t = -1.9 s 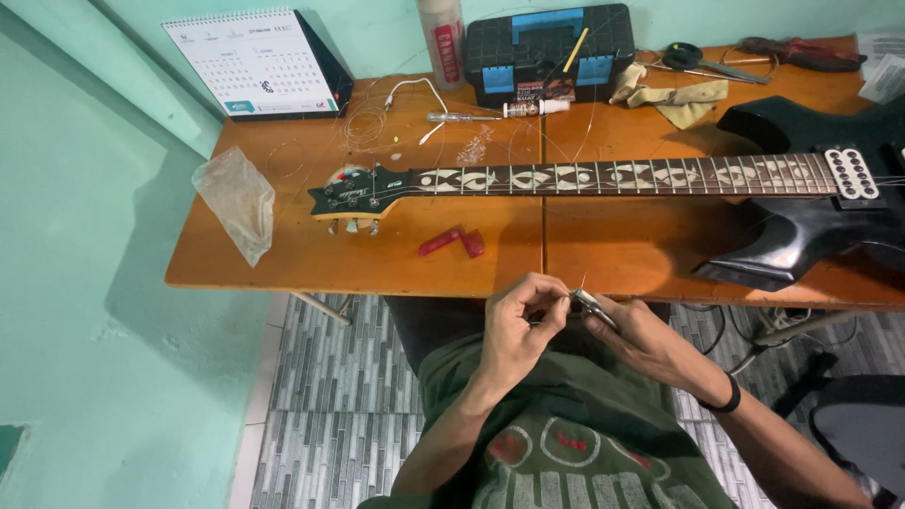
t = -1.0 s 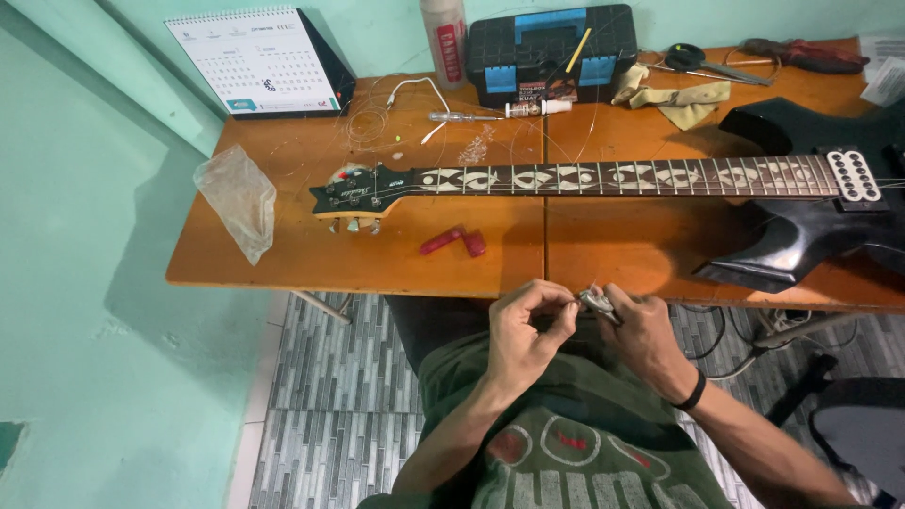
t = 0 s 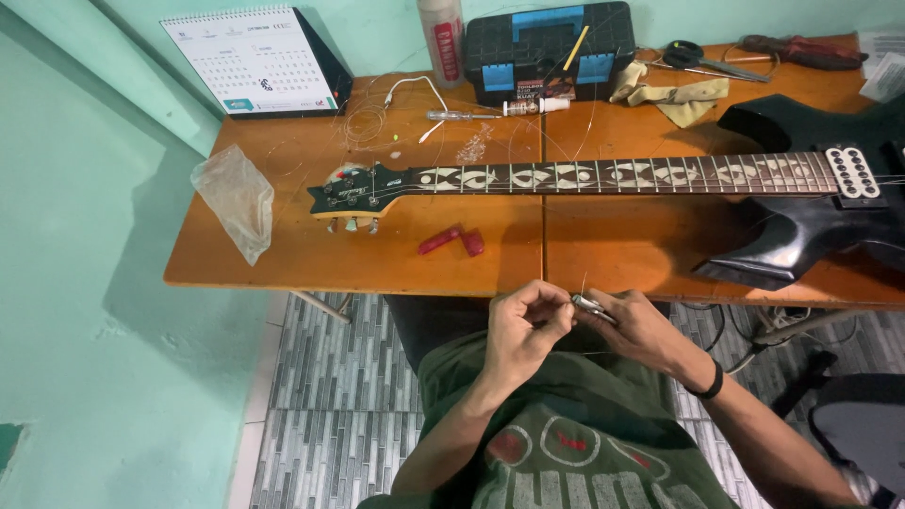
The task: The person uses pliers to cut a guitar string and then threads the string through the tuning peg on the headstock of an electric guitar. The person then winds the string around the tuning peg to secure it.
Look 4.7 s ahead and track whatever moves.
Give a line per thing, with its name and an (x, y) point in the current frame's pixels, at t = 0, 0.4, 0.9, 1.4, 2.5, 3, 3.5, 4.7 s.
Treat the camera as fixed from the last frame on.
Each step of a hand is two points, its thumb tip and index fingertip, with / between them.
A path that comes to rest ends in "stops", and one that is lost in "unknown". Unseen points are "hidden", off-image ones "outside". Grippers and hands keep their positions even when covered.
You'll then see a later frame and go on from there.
thin metal guitar string: (574, 303) (567, 301) (557, 333) (555, 339) (578, 298) stops
right hand: (579, 317)/(600, 326) (580, 317)/(591, 318) (585, 314)/(590, 325) (579, 323)/(587, 337) (587, 315)/(595, 323) (585, 310)/(591, 316) (584, 309)/(593, 318) (585, 309)/(586, 310)

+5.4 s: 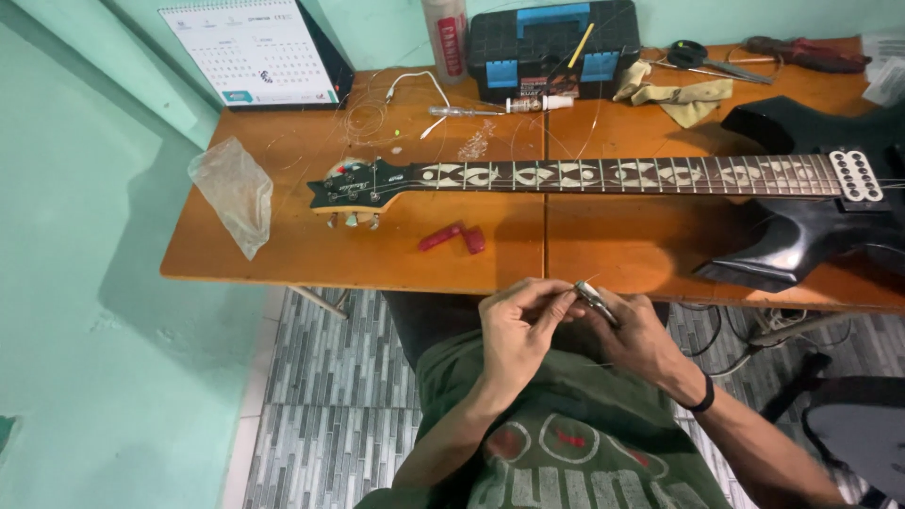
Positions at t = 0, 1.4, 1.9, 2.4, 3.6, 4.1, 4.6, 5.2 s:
thin metal guitar string: (575, 290) (576, 292) (575, 279) (554, 337) (552, 338) (553, 339) (568, 291) (570, 290)
left hand: (574, 289)/(575, 291) (557, 301)/(574, 294) (566, 283)/(574, 281) (567, 291)/(574, 291) stops
right hand: (576, 310)/(594, 329) (573, 313)/(591, 340) (580, 309)/(588, 310) (589, 306)/(587, 293) (586, 307)/(580, 297) (590, 309)/(593, 312) (592, 309)/(599, 310) (597, 309)/(603, 313)

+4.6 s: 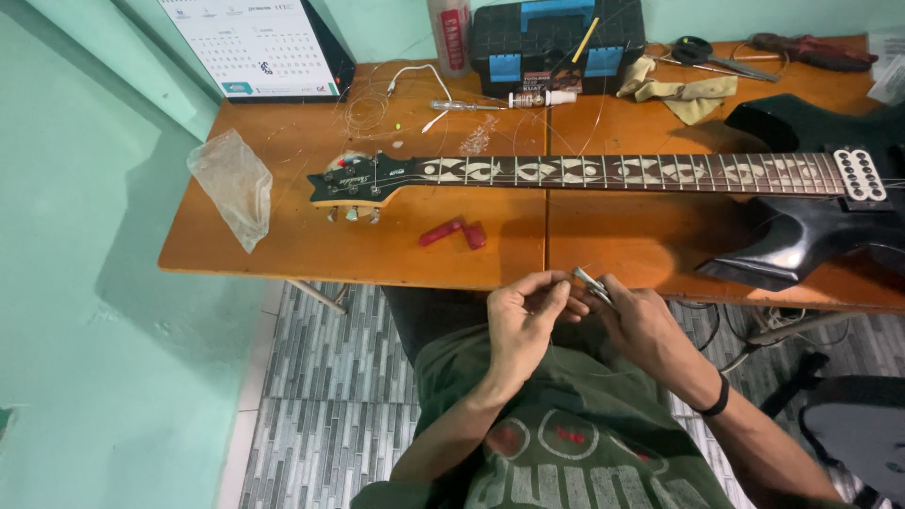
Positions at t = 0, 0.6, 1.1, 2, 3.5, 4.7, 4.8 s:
thin metal guitar string: (570, 287) (572, 286) (561, 344) (578, 295) (560, 368) stops
left hand: (569, 284)/(574, 280) (569, 287)/(576, 281) (572, 295)/(578, 289) (577, 296)/(587, 296) stops
right hand: (593, 306)/(601, 306) (598, 306)/(604, 310) (600, 301)/(591, 288) (593, 309)/(580, 284) (593, 307)/(577, 287) (594, 306)/(581, 285) (594, 299)/(587, 285)

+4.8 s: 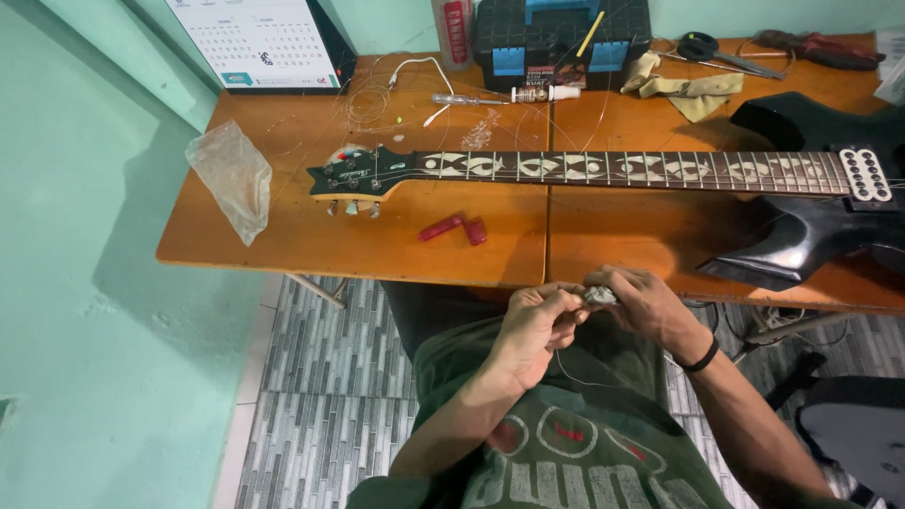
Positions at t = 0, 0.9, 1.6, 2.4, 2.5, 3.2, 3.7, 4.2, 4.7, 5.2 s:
silver metal pliers: (601, 297) (617, 292) (619, 298) (624, 308) (625, 309) (628, 301) (630, 306) (624, 301) (616, 307) (618, 313)
thin metal guitar string: (563, 369) (594, 301) (560, 370) (557, 387) (558, 387) (573, 385) (576, 391) (565, 384) (574, 391) (578, 399)
left hand: (580, 300)/(590, 298) (595, 302)/(600, 295) (599, 301)/(605, 302) (608, 309)/(614, 310) (610, 312)/(614, 311) (606, 308)/(611, 310) (607, 313)/(617, 317) (596, 311)/(606, 311) (598, 315)/(607, 325) (601, 320)/(613, 333)
right hand: (595, 297)/(588, 282) (611, 293)/(594, 272) (618, 303)/(595, 274) (618, 318)/(597, 289) (616, 318)/(593, 289) (624, 305)/(601, 282) (617, 312)/(603, 291) (622, 302)/(600, 285) (610, 308)/(593, 284) (617, 317)/(594, 288)

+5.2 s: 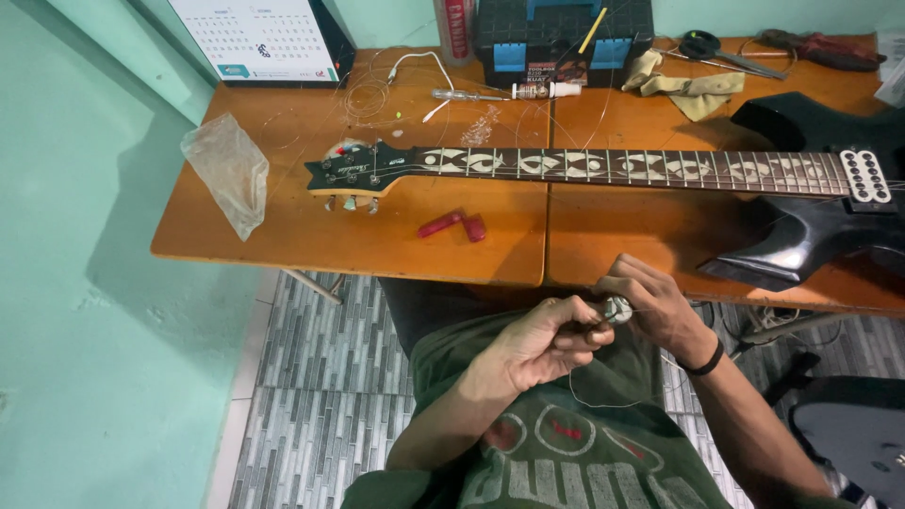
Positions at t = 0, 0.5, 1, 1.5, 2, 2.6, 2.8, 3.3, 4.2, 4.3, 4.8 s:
silver metal pliers: (617, 310) (617, 315) (636, 283) (657, 273) (639, 267) (541, 241) (525, 243) (538, 245) stops
thin metal guitar string: (575, 396) (574, 400) (577, 380) (605, 292) (595, 290) (576, 351) (527, 347) (584, 258) (598, 174) (595, 173) (578, 131)
left hand: (600, 316)/(611, 330) (595, 323)/(610, 335) (584, 301)/(602, 302) (582, 297)/(599, 291) (570, 293)/(587, 290) (512, 306)/(528, 311) (479, 304)/(491, 316) (305, 241)/(312, 268) (209, 177)/(162, 165) (219, 195)/(161, 173) (264, 137)/(239, 121)
right hand: (616, 314)/(593, 285) (629, 320)/(606, 294) (612, 294)/(604, 262) (613, 283)/(619, 287) (614, 279)/(607, 265) (555, 253)/(546, 224) (539, 244)/(529, 225) (698, 285)/(697, 291) outside outside outside

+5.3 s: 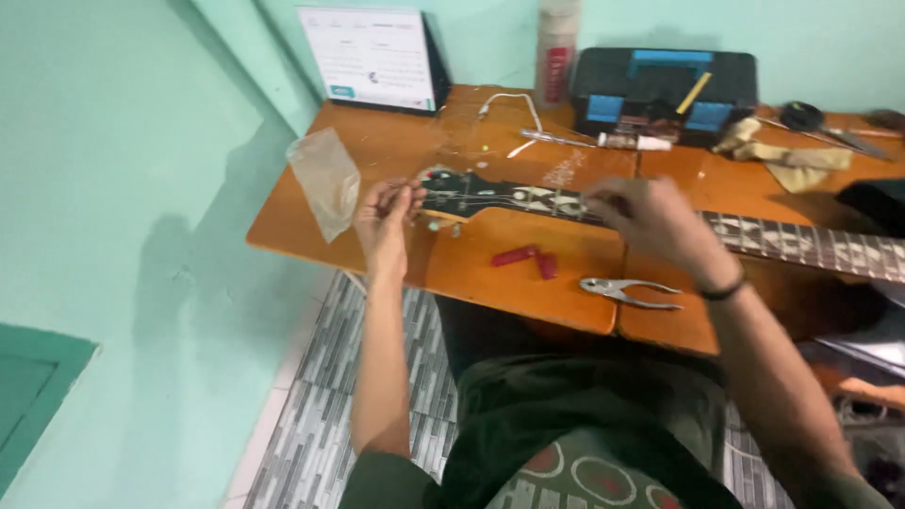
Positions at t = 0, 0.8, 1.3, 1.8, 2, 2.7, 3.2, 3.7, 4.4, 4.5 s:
thin metal guitar string: (509, 202) (415, 193) (402, 200) (400, 205) (401, 203) (406, 210) (406, 210) (406, 211) (409, 213) (434, 212)
left hand: (409, 188)/(403, 181) (410, 202)/(408, 198) (387, 207)/(391, 206) (374, 221)/(390, 217) (392, 207)/(395, 212) (382, 222)/(390, 217) (385, 224)/(393, 219) (397, 224)/(394, 221) stops
right hand: (592, 209)/(583, 198) (434, 191)/(432, 192) (424, 196)/(422, 198) (429, 191)/(424, 198) (422, 188)/(413, 199) (431, 193)/(419, 199) (431, 193)/(420, 198) (425, 199)/(420, 203) (419, 189)/(417, 182) (466, 161)/(464, 153)

